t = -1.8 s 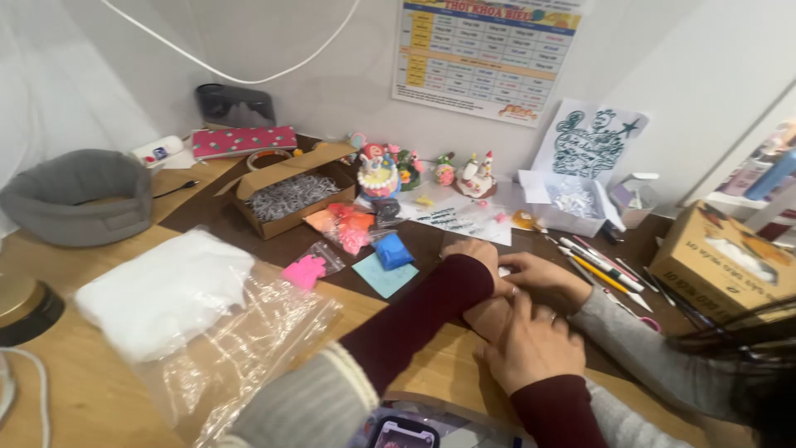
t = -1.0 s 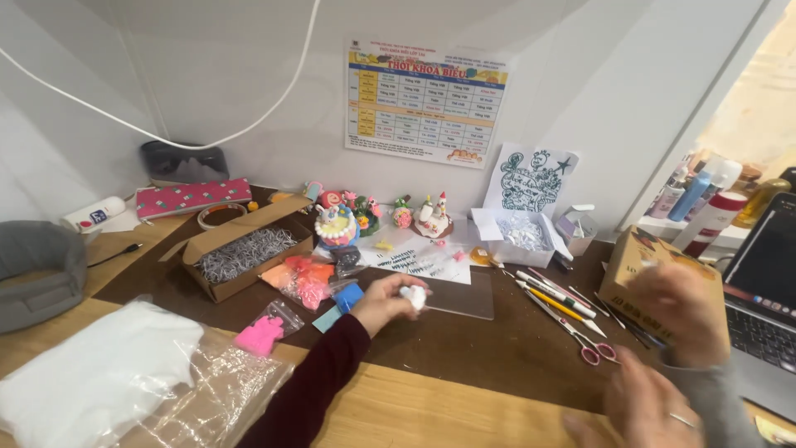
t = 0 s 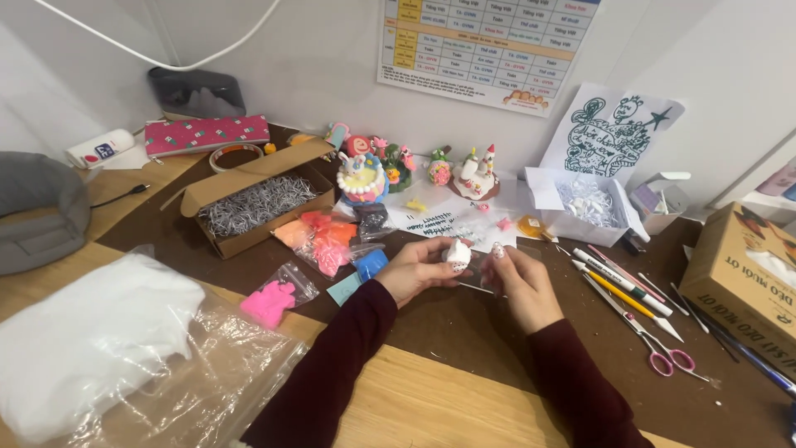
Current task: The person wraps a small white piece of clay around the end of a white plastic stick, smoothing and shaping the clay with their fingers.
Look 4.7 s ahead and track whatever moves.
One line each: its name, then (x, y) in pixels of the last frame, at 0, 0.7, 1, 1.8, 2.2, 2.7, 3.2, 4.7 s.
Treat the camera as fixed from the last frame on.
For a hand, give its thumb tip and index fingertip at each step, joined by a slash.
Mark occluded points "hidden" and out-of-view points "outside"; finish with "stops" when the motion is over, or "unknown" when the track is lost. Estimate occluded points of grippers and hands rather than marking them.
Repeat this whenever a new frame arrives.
white modeling clay lump: (458, 255) (465, 261) (464, 259) (463, 258) (468, 271) (462, 269) (472, 273) (482, 271)
left hand: (460, 269)/(469, 248) (468, 278)/(472, 251) (467, 276)/(471, 251) (466, 270)/(470, 250) (476, 279)/(478, 263) (469, 274)/(469, 260) (464, 273)/(484, 258) (473, 257)/(474, 259)
right hand: (495, 251)/(481, 271) (495, 252)/(488, 271) (497, 250)/(496, 252) (618, 199)/(624, 159) (466, 296)/(468, 248) (465, 290)/(460, 250) (453, 287)/(462, 253) (473, 282)/(472, 268)

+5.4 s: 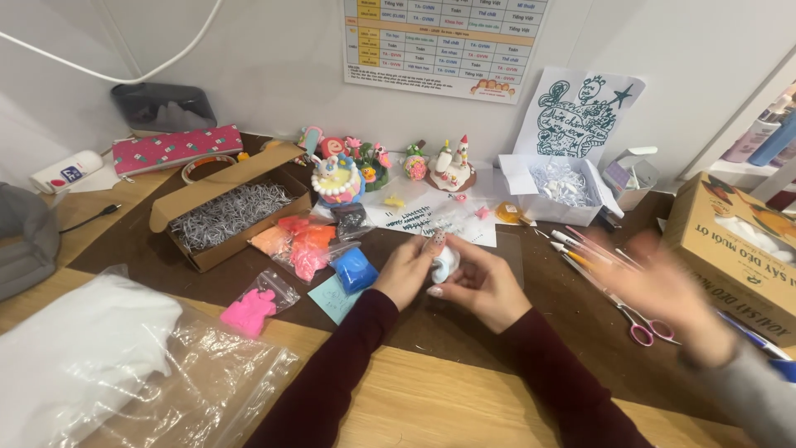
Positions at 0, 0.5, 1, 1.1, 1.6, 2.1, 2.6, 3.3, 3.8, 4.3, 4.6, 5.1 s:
white modeling clay lump: (444, 261) (459, 262) (456, 257) (459, 260) (450, 263) (450, 242) (445, 260) (417, 248) (431, 270) (451, 277) (453, 258) (444, 262)
left hand: (439, 235)/(441, 256) (465, 259)/(466, 253) (455, 246)/(468, 267) (464, 265)/(469, 274) (453, 258)/(454, 266) (411, 233)/(416, 240) (437, 238)/(456, 260) (432, 248)/(439, 230) (433, 236)/(436, 268) (462, 265)/(464, 275) (448, 258)/(451, 266) (463, 255)/(448, 272)
right hand: (436, 292)/(443, 240) (463, 274)/(463, 280) (453, 269)/(467, 251) (451, 272)/(470, 245) (442, 283)/(450, 248) (489, 248)/(484, 236) (449, 272)/(463, 231) (465, 263)/(472, 225) (425, 299)/(442, 231) (567, 285)/(539, 285) (450, 270)/(449, 245) (459, 279)/(462, 280)

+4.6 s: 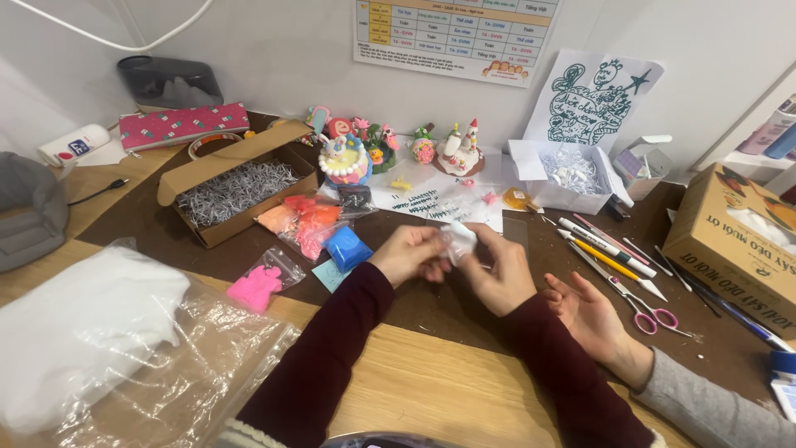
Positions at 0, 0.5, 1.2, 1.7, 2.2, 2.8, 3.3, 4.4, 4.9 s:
white modeling clay lump: (456, 241) (447, 246) (387, 215) (375, 216) (428, 248) (453, 250) (448, 246) (468, 239) (447, 235)
left hand: (452, 241)/(454, 250) (468, 237)/(451, 255) (406, 199)/(408, 193) (371, 186)/(374, 211) (446, 264)/(453, 214) (463, 261)/(468, 248) (466, 250)/(454, 269) (451, 213)/(463, 237) (435, 211)/(443, 214)
right hand: (453, 254)/(453, 229) (461, 263)/(464, 264) (596, 195)/(607, 166) (655, 194)/(611, 166) (418, 292)/(432, 215) (440, 276)/(449, 238) (454, 261)/(455, 253) (470, 234)/(485, 198) (461, 258)/(448, 228)

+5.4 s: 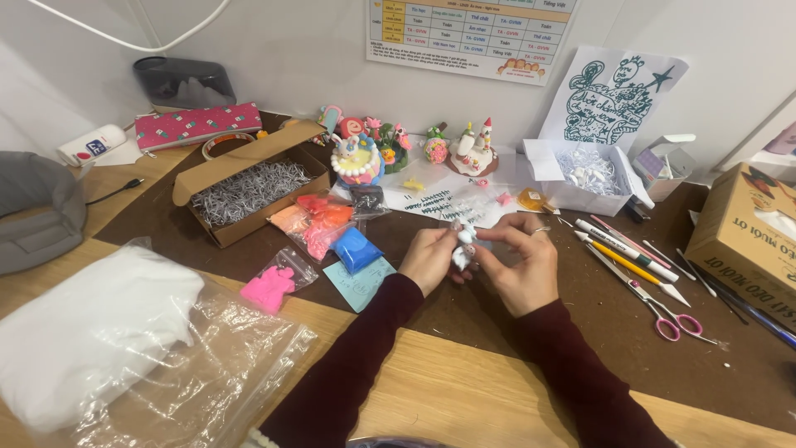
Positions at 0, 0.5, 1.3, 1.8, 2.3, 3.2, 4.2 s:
white modeling clay lump: (464, 246) (476, 245) (463, 214) (470, 243) (475, 239) (478, 201) (481, 207)
left hand: (457, 227)/(472, 248) (478, 249)/(478, 245) (408, 195)/(407, 196) (464, 222)/(473, 229) (468, 212)/(489, 240) (402, 191)/(417, 205) (412, 197)/(419, 199)
right hand: (470, 248)/(476, 232) (462, 270)/(477, 209) (506, 235)/(501, 221) (477, 241)/(489, 227) (478, 244)/(486, 233) (539, 213)/(539, 201) (539, 222)/(537, 211)

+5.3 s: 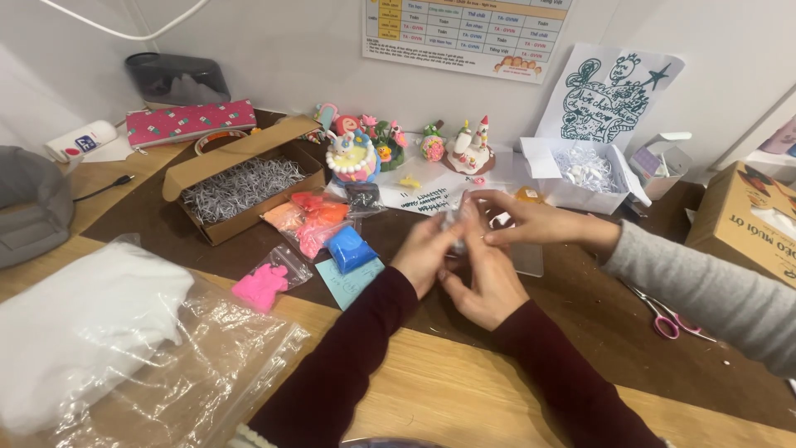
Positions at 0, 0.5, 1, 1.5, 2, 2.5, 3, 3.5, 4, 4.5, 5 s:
white modeling clay lump: (453, 228) (434, 219) (472, 249) (487, 202) (461, 222) (472, 226) (469, 246) (464, 235) (479, 231) (481, 237) (499, 213)
left hand: (469, 215)/(468, 215) (431, 199)/(451, 202) (473, 232)/(473, 262) (410, 189)/(418, 206) (462, 225)/(467, 233) (448, 212)/(461, 234) (466, 225)/(473, 248) (447, 224)/(450, 231) (456, 203)/(477, 228) (483, 255)/(475, 240) (447, 221)/(452, 223)
right hand: (451, 260)/(472, 198) (562, 214)/(611, 172) (463, 262)/(468, 233) (545, 205)/(544, 208) (483, 249)/(492, 197) (484, 239)/(485, 207) (460, 265)/(475, 207) (482, 241)/(478, 224) (504, 233)/(511, 215) (483, 240)/(484, 223) (542, 210)/(547, 204)

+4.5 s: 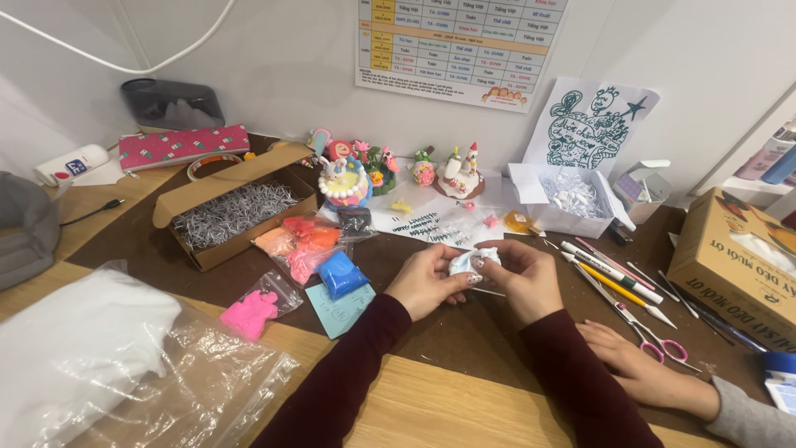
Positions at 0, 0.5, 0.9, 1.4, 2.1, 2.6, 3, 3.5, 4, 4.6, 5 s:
white modeling clay lump: (473, 261) (490, 237) (460, 256) (463, 258) (469, 241) (467, 261) (460, 268) (473, 249) (484, 248) (472, 259) (481, 230)
left hand: (475, 280)/(466, 264) (439, 246)/(443, 247) (456, 251)/(467, 266) (467, 259)/(467, 274) (426, 230)/(429, 235) (471, 254)/(475, 256) (475, 279)/(466, 277) (434, 238)/(432, 244) (479, 256)/(482, 260) (454, 246)/(455, 255) (415, 221)/(428, 231)
right hand: (475, 265)/(475, 248) (532, 236)/(536, 229) (462, 260)/(465, 232) (460, 282)/(462, 236) (516, 251)/(512, 252) (477, 267)/(483, 255) (467, 274)/(463, 258) (513, 256)/(508, 245) (489, 262)/(498, 237) (497, 261)/(496, 255) (543, 234)/(547, 220)

